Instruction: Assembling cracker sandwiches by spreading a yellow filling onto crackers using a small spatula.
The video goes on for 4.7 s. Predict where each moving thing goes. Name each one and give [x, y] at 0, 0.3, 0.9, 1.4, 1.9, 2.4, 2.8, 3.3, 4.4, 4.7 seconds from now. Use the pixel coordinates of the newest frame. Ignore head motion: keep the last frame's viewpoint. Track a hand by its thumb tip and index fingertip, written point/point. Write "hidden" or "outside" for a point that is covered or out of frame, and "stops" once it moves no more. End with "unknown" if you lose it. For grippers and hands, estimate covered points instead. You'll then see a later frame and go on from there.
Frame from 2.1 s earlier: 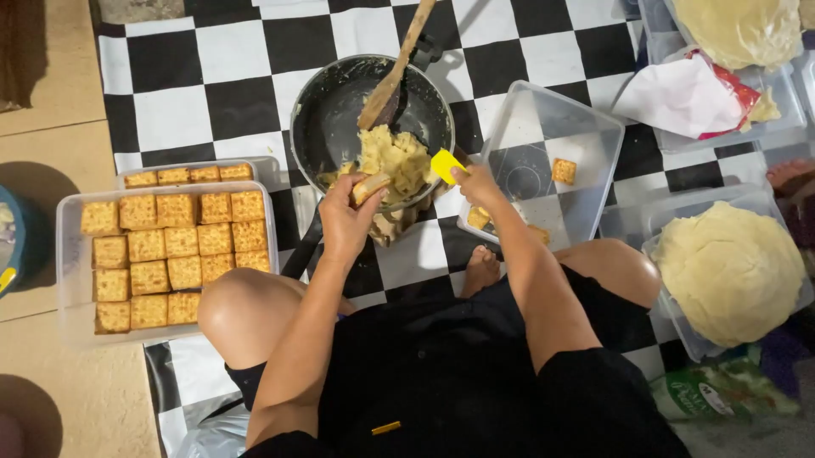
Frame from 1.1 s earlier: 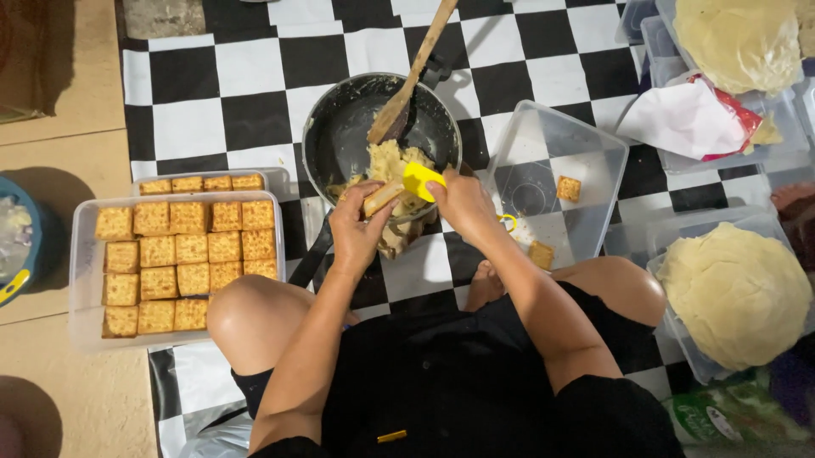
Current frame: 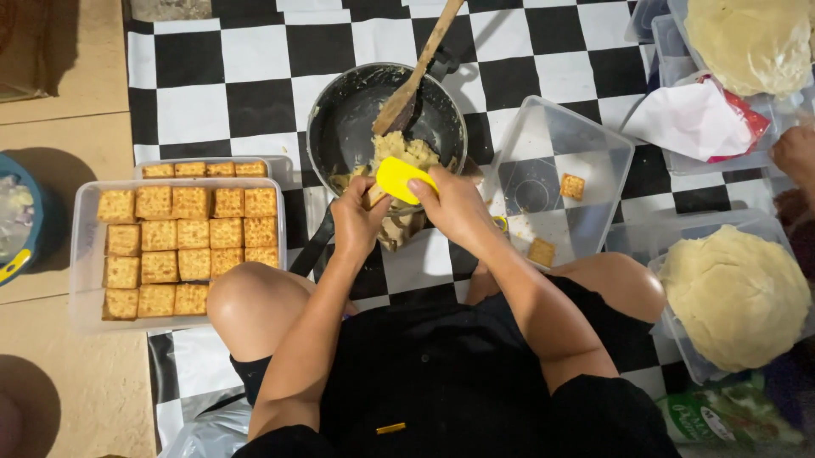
small yellow spatula: [415, 186] [421, 180] [422, 180] [448, 175] [411, 186] [427, 174] [458, 172] [419, 179] [466, 180] [446, 167]
left hand: [389, 197]/[379, 184] [392, 197]/[379, 182] [394, 196]/[382, 182] [390, 196]/[374, 181] [384, 192]/[375, 181] [393, 191]/[377, 177] [388, 191]/[364, 175] [385, 191]/[369, 180] [388, 196]/[371, 189] [390, 198]/[374, 185]
right hand: [412, 183]/[428, 192] [419, 180]/[434, 190] [421, 180]/[436, 190] [452, 174]/[460, 179] [405, 183]/[424, 196] [426, 174]/[443, 181] [464, 174]/[467, 186] [416, 180]/[439, 181] [472, 179]/[481, 188] [444, 167]/[457, 175]

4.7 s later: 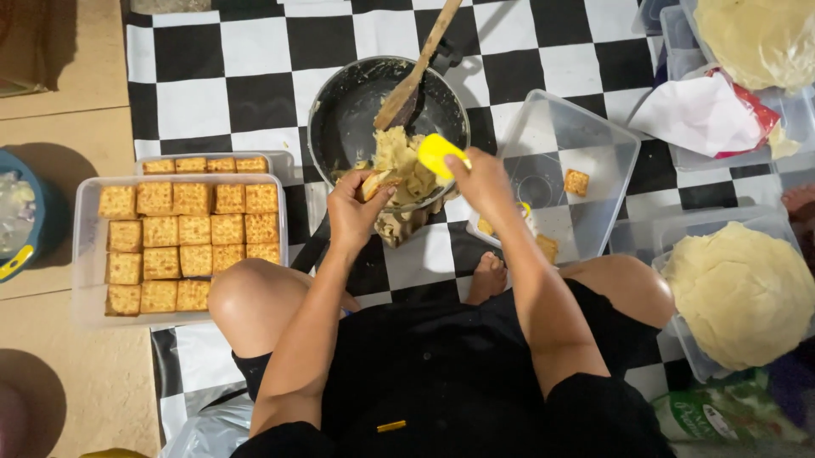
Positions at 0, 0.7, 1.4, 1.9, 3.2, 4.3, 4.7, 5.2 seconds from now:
small yellow spatula: [450, 160] [438, 168] [486, 167] [416, 178] [407, 186] [468, 128] [367, 172] [375, 178]
cracker sandwich with yellow filling: [377, 184] [386, 185] [373, 188] [375, 190] [372, 192] [162, 199] [221, 186] [248, 196]
left hand: [393, 191]/[378, 178] [394, 191]/[380, 176] [389, 187]/[375, 177] [389, 186]/[379, 175] [385, 191]/[379, 173] [134, 192]/[168, 182] [216, 183]/[234, 177] [256, 187]/[256, 196]
right hand: [448, 160]/[461, 168] [439, 166]/[455, 175] [489, 166]/[503, 173] [413, 179]/[434, 177] [405, 187]/[425, 190] [476, 141]/[476, 145] [367, 186]/[376, 190] [384, 196]/[390, 193]

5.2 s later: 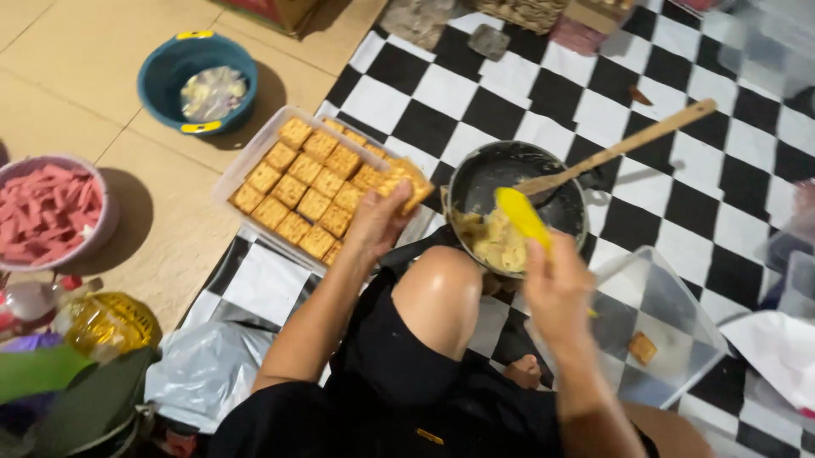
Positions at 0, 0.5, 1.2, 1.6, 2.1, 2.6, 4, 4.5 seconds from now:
small yellow spatula: [530, 225] [622, 256] [600, 257] [612, 276] [604, 271] [562, 276] stops
cracker sandwich with yellow filling: [404, 186] [352, 184] [358, 163] [363, 161] [372, 157] stops
left hand: [404, 182]/[393, 188] [351, 188]/[345, 194] [351, 168]/[347, 176] [382, 181]/[382, 181] [426, 286]/[423, 288] [433, 259]/[431, 258] [430, 267]/[426, 266] [438, 264]/[432, 257]
right hand: [530, 243]/[534, 242] [627, 273]/[631, 283] [604, 276]/[609, 275] [615, 290]/[620, 291] [610, 281]/[615, 279] [565, 285]/[568, 290] stops

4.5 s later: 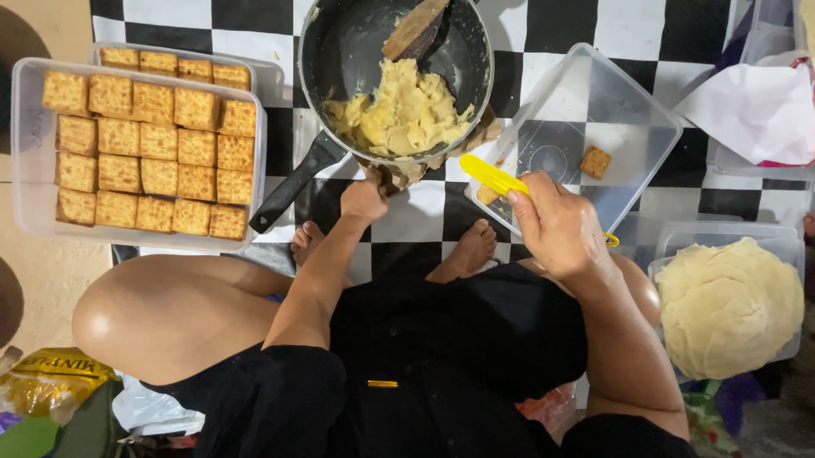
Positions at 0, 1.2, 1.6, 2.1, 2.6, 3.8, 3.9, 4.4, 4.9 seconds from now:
small yellow spatula: [504, 182] [505, 179] [509, 179] [547, 175] [548, 178] [545, 178] [543, 179] [550, 166] [567, 159]
left hand: [383, 197]/[375, 190] [388, 196]/[381, 171] [403, 195]/[395, 170] [437, 141]/[419, 111] [334, 133]/[370, 130] [375, 203]/[367, 155] [369, 199]/[369, 154] [361, 224]/[356, 205] [428, 206]/[429, 195]
right hand: [515, 195]/[519, 194] [516, 194]/[525, 192] [518, 192]/[528, 191] [552, 195]/[562, 195] [552, 192]/[563, 194] [548, 193]/[563, 194] [549, 193]/[561, 195] [546, 199]/[560, 196] [593, 202]/[607, 200]

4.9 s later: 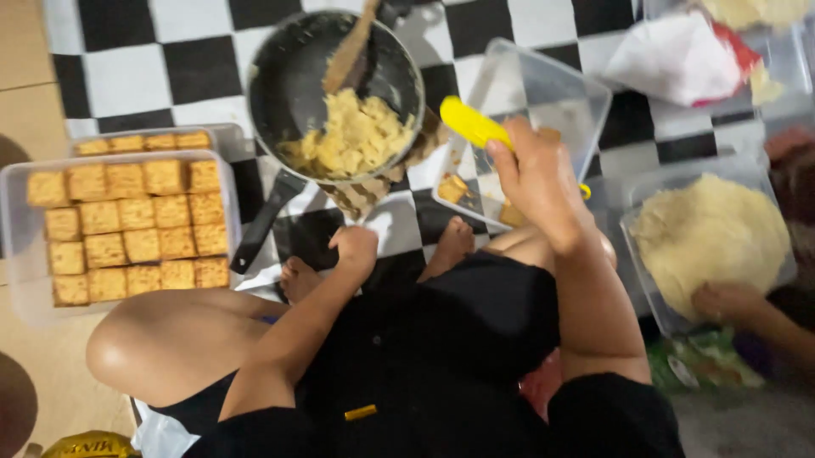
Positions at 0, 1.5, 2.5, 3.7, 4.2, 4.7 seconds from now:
small yellow spatula: [484, 131] [541, 93] [438, 147] [389, 153] [372, 155] [400, 112]
square cracker: [453, 188] [462, 182] [309, 150] [274, 154] [270, 156] [331, 141]
left hand: [395, 207]/[395, 197] [455, 188]/[447, 189] [299, 153]/[298, 153] [269, 164]/[246, 153] [258, 159]/[252, 161] [319, 147]/[317, 138]
right hand: [514, 165]/[528, 161] [542, 110]/[545, 93] [439, 140]/[448, 140] [385, 141]/[394, 147] [375, 142]/[373, 145] [405, 125]/[404, 115]

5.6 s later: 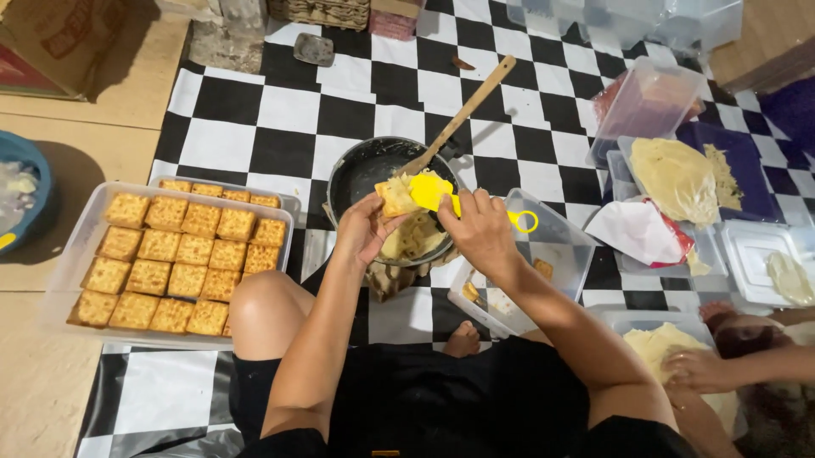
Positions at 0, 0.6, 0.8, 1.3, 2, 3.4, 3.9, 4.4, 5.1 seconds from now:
small yellow spatula: [450, 200] [429, 205] [421, 208] [419, 212] [422, 218] [414, 216] [415, 218] [407, 205] [412, 230]
square cracker: [396, 197] [393, 206] [390, 206] [383, 207] [389, 215] [378, 211] [384, 210] [384, 215] [371, 211]
left hand: [378, 200]/[387, 191] [378, 209]/[382, 198] [376, 210]/[384, 203] [352, 195]/[379, 198] [367, 208]/[378, 211] [334, 195]/[373, 201] [371, 231]/[376, 207] [378, 231]/[381, 205] [366, 234]/[362, 206]
right hand: [454, 200]/[444, 197] [435, 211]/[430, 205] [438, 219]/[428, 211] [423, 220]/[417, 212] [428, 226]/[424, 213] [418, 218]/[417, 217] [432, 226]/[422, 219] [410, 206]/[411, 208] [415, 252]/[414, 236]

